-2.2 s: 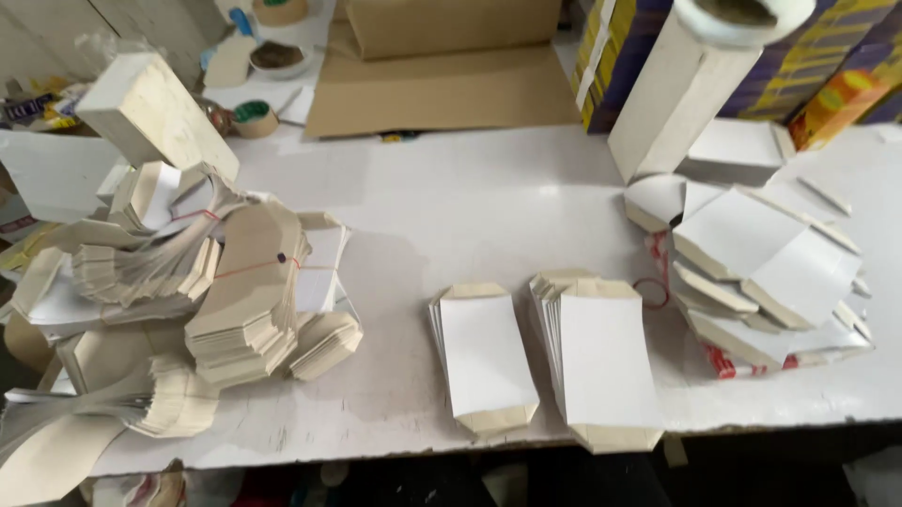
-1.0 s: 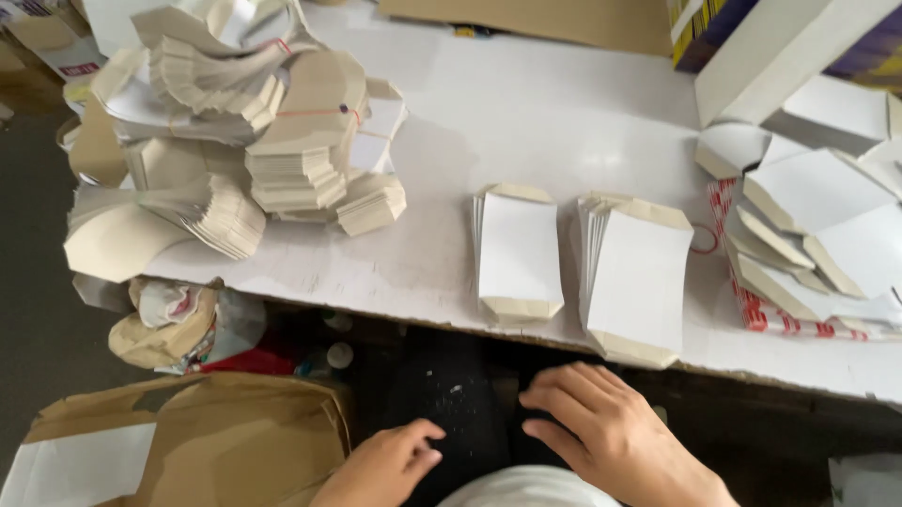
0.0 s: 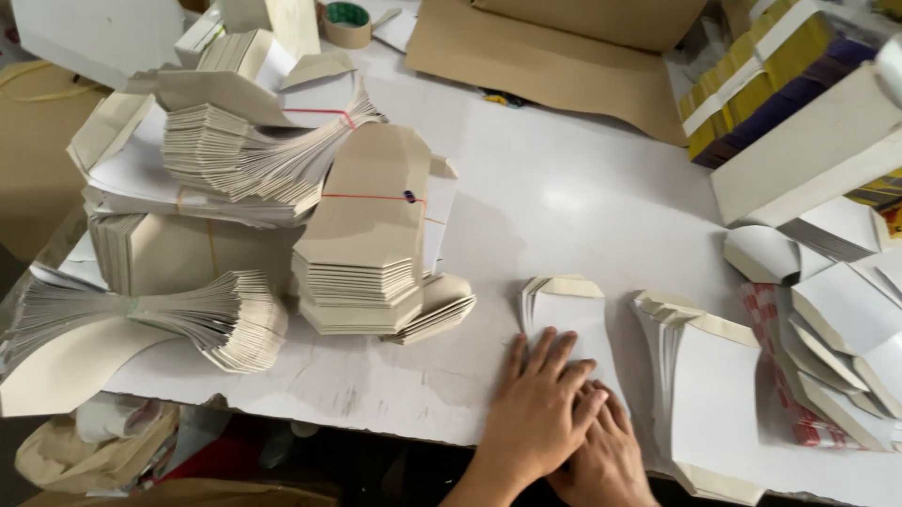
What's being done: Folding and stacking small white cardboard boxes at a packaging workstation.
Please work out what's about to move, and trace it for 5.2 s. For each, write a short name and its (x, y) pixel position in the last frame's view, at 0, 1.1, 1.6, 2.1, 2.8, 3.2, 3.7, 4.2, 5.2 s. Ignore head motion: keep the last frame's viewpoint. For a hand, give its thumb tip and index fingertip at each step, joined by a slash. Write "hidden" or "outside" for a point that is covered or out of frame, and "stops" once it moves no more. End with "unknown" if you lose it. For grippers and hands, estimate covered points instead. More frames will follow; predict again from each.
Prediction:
bunch of flat white box blanks: (715, 406) hidden (749, 461) (692, 402) (773, 446) (747, 445) (748, 429) (764, 445) (778, 461)
left hand: (601, 394)/(587, 361) (656, 388)/(642, 352) (723, 491)/(652, 396) (569, 368)/(635, 346) (701, 460)/(689, 414) (641, 439)/(632, 393) (660, 453)/(647, 417) (676, 490)/(667, 405) (703, 498)/(686, 434)

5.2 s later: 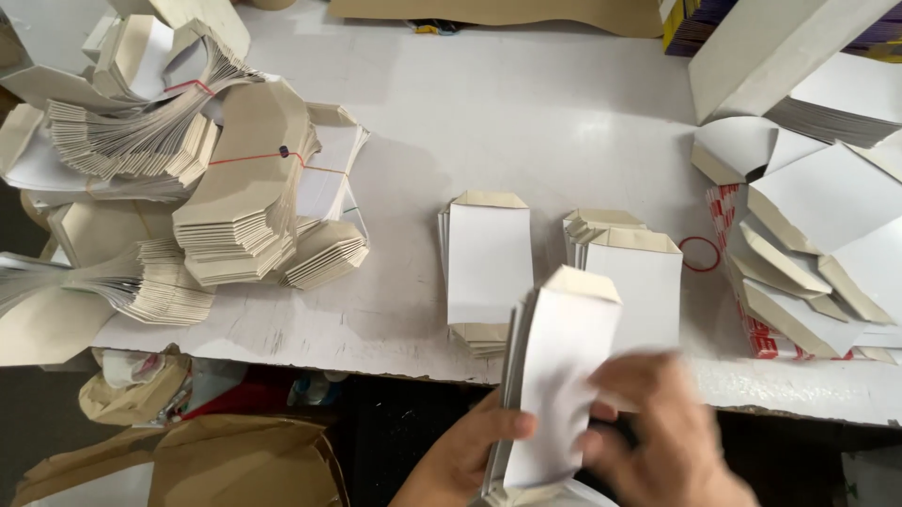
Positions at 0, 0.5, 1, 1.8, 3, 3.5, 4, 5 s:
bunch of flat white box blanks: (558, 383) (504, 345) (554, 373) (513, 364) (481, 356) (498, 344) (475, 315) (480, 256)
bunch of flat white box blanks: hidden hidden hidden hidden (636, 322) (636, 322) (636, 322) (644, 295)
left hand: (531, 424)/(584, 359) (470, 350)/(532, 299) (546, 434)/(584, 374) (510, 383)/(539, 315) (447, 362)/(510, 304) (446, 360)/(527, 295) (414, 333)/(506, 275) (489, 263)/(444, 202)
right hand: (587, 416)/(605, 376) (620, 417)/(633, 380) (564, 406)/(603, 348) (574, 451)/(607, 446) (512, 460)/(506, 407) (550, 364)/(550, 346) (508, 447)/(507, 410) (650, 269)/(670, 248)

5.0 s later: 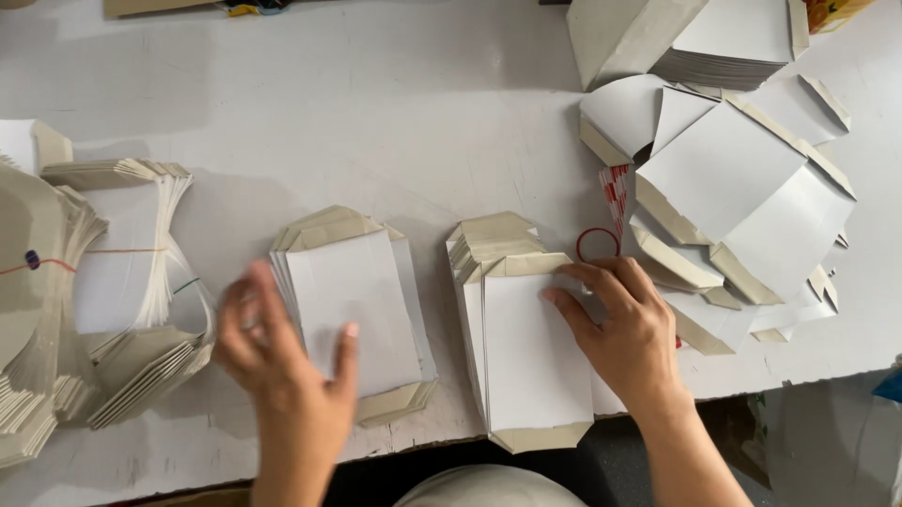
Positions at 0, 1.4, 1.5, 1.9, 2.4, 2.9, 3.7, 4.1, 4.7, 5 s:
bunch of flat white box blanks: (537, 352) (523, 345) (525, 349) (526, 354) (540, 367) (552, 369) (522, 358) (573, 341) (488, 371) (336, 437)
left hand: (360, 325)/(276, 271) (512, 302)/(506, 286) (513, 303)/(507, 288) (510, 296)/(510, 273) (528, 315)/(528, 273) (525, 311)/(520, 263) (505, 306)/(500, 253) (492, 310)/(480, 253) (476, 386)/(512, 280) (257, 418)/(359, 306)
right hand: (551, 293)/(570, 267) (540, 289)/(546, 281) (536, 294)/(544, 287) (556, 311)/(568, 301) (560, 308)/(570, 302) (587, 330)/(605, 326) (542, 286)/(553, 246) (617, 231)/(602, 220) outside/(506, 494) (473, 463)/(480, 408)

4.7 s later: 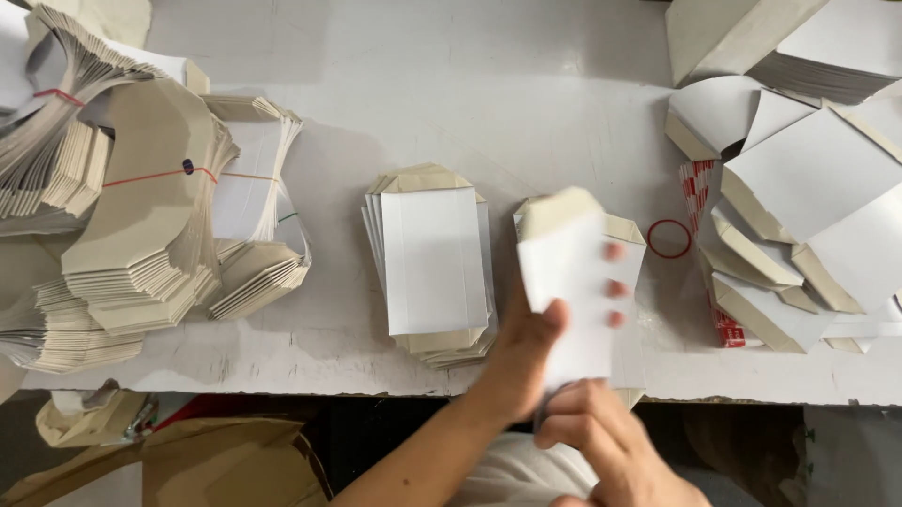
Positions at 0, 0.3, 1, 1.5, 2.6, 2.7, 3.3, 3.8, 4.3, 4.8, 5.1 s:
bunch of flat white box blanks: (569, 299) (432, 335) (506, 371) (499, 367) (389, 320) (387, 302) (403, 258) stops
bunch of flat white box blanks: hidden hidden hidden hidden (584, 324) (584, 324) (542, 313) (588, 412) (560, 416) (539, 394) (459, 325)
left hand: (556, 310)/(588, 238) (363, 308)/(441, 246) (481, 325)/(520, 270) (461, 340)/(522, 283) (343, 282)/(441, 239) (325, 274)/(417, 227) (506, 359)/(500, 248) (573, 421)/(600, 343) (579, 417)/(608, 368) (537, 399)/(574, 324) (483, 362)/(457, 233)
right hand: (561, 484)/(559, 435) (527, 407)/(539, 357) (538, 470)/(560, 454) (498, 490)/(510, 464) (556, 441)/(558, 384) (576, 436)/(581, 381) (538, 461)/(578, 437) (612, 312)/(649, 280) (569, 324)/(578, 285) (588, 319)/(587, 284) (490, 495)/(480, 428)

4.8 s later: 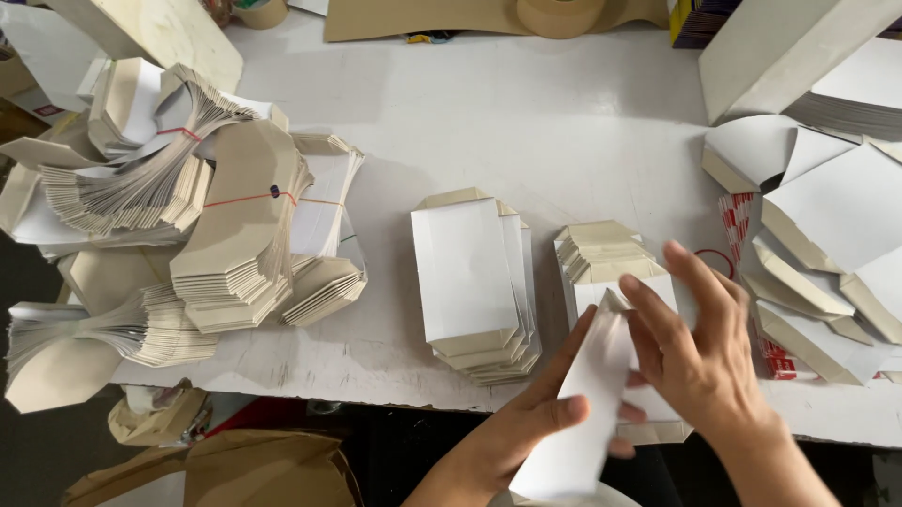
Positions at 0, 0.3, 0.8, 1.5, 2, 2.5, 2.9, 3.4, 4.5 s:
bunch of flat white box blanks: (579, 401) (501, 331) (497, 346) (521, 374) (580, 394) (491, 368) (538, 356) (533, 361) (531, 411)
left hand: (581, 394)/(610, 332) (530, 355)/(497, 245) (484, 359)/(512, 277) (552, 436)/(555, 320) (582, 422)/(574, 333) (488, 400)/(505, 296) (508, 384)/(527, 345) (497, 397)/(517, 362) (508, 434)/(573, 374)
right hand: (624, 327)/(622, 291) (535, 499)/(523, 431) (612, 440)/(629, 422) (633, 420)/(640, 358) (588, 435)/(635, 401) (614, 440)/(625, 414) (592, 446)/(618, 463) (570, 464)/(608, 485) (564, 343)/(580, 300)

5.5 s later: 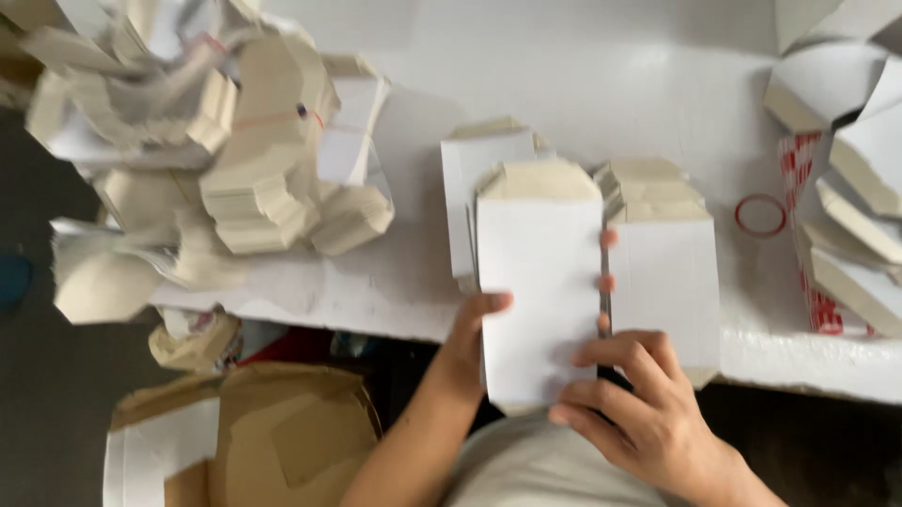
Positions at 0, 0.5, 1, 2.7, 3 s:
bunch of flat white box blanks: (540, 289) (558, 360) (562, 368) (485, 328) (598, 358)
left hand: (504, 294)/(577, 224) (518, 363)/(596, 322) (514, 370)/(616, 340) (459, 351)/(488, 281) unknown
right hand: (555, 406)/(572, 383) (606, 292)/(621, 236) (646, 274)/(621, 257) (549, 387)/(559, 341) (611, 310)/(626, 271)

